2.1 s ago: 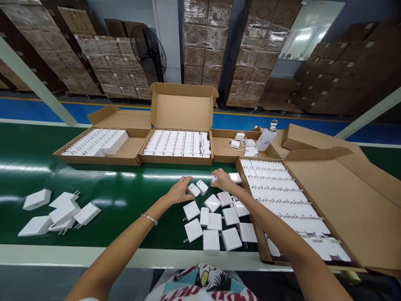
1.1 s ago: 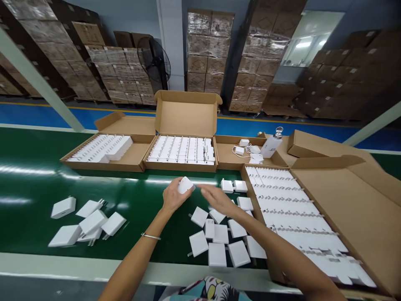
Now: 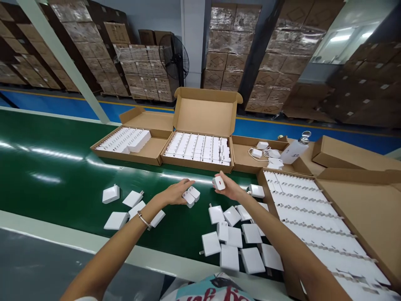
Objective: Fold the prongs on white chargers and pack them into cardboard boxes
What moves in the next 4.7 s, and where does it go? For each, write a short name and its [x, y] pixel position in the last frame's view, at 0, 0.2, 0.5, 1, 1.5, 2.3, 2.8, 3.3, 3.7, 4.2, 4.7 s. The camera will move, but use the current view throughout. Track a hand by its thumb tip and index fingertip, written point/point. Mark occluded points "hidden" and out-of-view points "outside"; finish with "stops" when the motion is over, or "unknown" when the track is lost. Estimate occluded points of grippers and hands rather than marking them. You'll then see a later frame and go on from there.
white charger bunch: [190, 196] [194, 197] [201, 194] [199, 185] [175, 199] [155, 164] [153, 145] [155, 138] [151, 136] stops
white charger: [219, 182] [210, 178] [204, 186] [202, 179] [182, 197] [147, 153] hidden hidden hidden hidden hidden
white charger bunch: hidden hidden hidden hidden hidden hidden hidden hidden [185, 206] [174, 190] [167, 200]
white charger: hidden hidden hidden hidden hidden hidden hidden hidden [255, 180] [208, 179] [205, 185]
left hand: [185, 201]/[195, 183] [192, 205]/[199, 188] [197, 204]/[201, 178] [201, 186]/[200, 172] [156, 196]/[182, 190] [142, 160]/[148, 153] [153, 148]/[155, 136] [150, 134]/[150, 130] [177, 209]/[193, 198] [180, 187]/[174, 185] [172, 199]/[162, 191]
right hand: [219, 174]/[214, 177] [204, 180]/[207, 172] [212, 177]/[210, 171] [220, 170]/[216, 166] [185, 179]/[177, 168] [191, 181]/[189, 179] [201, 186]/[199, 180] [209, 184]/[203, 179] [250, 189]/[243, 182] [209, 184]/[209, 177] [209, 191]/[205, 183]

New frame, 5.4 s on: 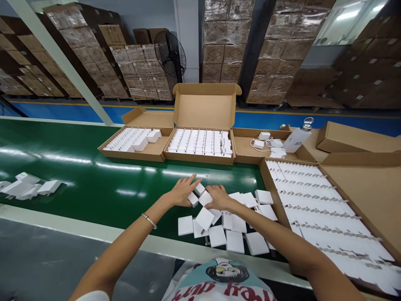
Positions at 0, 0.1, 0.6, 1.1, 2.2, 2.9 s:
white charger bunch: [192, 199] [196, 195] [190, 196] [197, 196] [183, 173] [157, 150]
white charger: [199, 189] [199, 191] [194, 194] [201, 195] [184, 171] hidden
white charger: [206, 198] [207, 196] [202, 185] [200, 181] [194, 169] hidden
left hand: [188, 206]/[201, 181] [192, 203]/[201, 186] [184, 203]/[195, 189] [190, 203]/[199, 182] [178, 173]/[192, 166] [157, 156]/[157, 141]
right hand: [206, 208]/[206, 193] [208, 205]/[207, 188] [206, 183]/[197, 180] [198, 179]/[195, 178] [208, 166]/[205, 167] [187, 169]/[185, 171]

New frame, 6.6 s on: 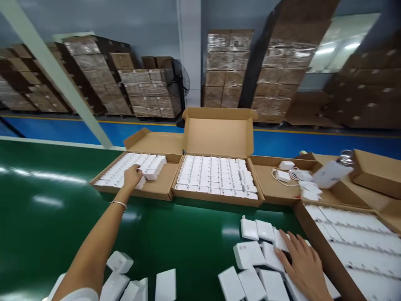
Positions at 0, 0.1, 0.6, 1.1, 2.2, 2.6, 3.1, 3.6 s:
white charger bunch: hidden hidden hidden hidden [213, 255] [184, 236] [162, 202] [148, 180]
white charger: hidden hidden hidden hidden hidden [294, 238] [251, 240] [236, 240]
left hand: [142, 170]/[140, 168] [141, 170]/[138, 168] [138, 179]/[134, 174] unknown
right hand: [278, 249]/[281, 232] [272, 251]/[274, 232] [262, 254]/[261, 233] [267, 239]/[264, 226] [223, 266]/[212, 232] [283, 237]/[279, 220] [252, 246]/[247, 227] [234, 243]/[230, 228]

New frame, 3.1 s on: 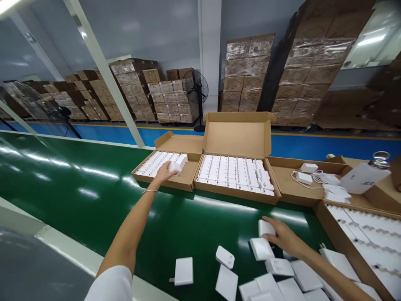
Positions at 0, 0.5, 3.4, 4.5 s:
white charger bunch: [188, 186] [176, 170] [174, 175] [172, 176]
white charger: [266, 229] [251, 222] [256, 247] hidden
right hand: [267, 233]/[262, 218] [249, 223]/[246, 213] [248, 235]/[243, 227] [167, 179]/[169, 169]

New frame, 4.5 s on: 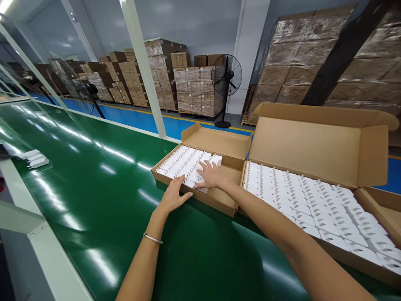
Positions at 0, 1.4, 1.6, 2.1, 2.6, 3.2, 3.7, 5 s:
left hand: [190, 192]/[186, 177] [240, 216]/[237, 197] outside outside outside outside outside unknown
right hand: [196, 187]/[198, 172] outside outside outside outside outside unknown

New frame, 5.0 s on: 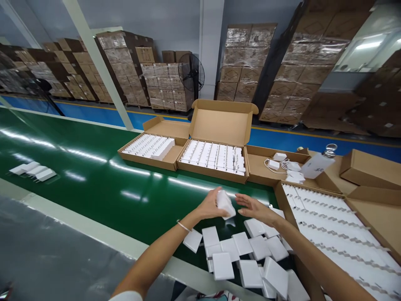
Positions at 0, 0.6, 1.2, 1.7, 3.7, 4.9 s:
white charger bunch: [225, 204] [203, 201] [206, 206] [169, 195] [173, 146] [173, 146]
white charger: [225, 202] [202, 201] [207, 205] hidden hidden hidden
left hand: [229, 215]/[225, 189] [189, 198]/[206, 195] [192, 203]/[206, 200] [171, 202]/[175, 181] [163, 135]/[162, 135] [143, 145]/[143, 136]
right hand: [240, 210]/[234, 194] [204, 218]/[205, 194] [206, 209]/[205, 196] [286, 218]/[268, 201] unknown

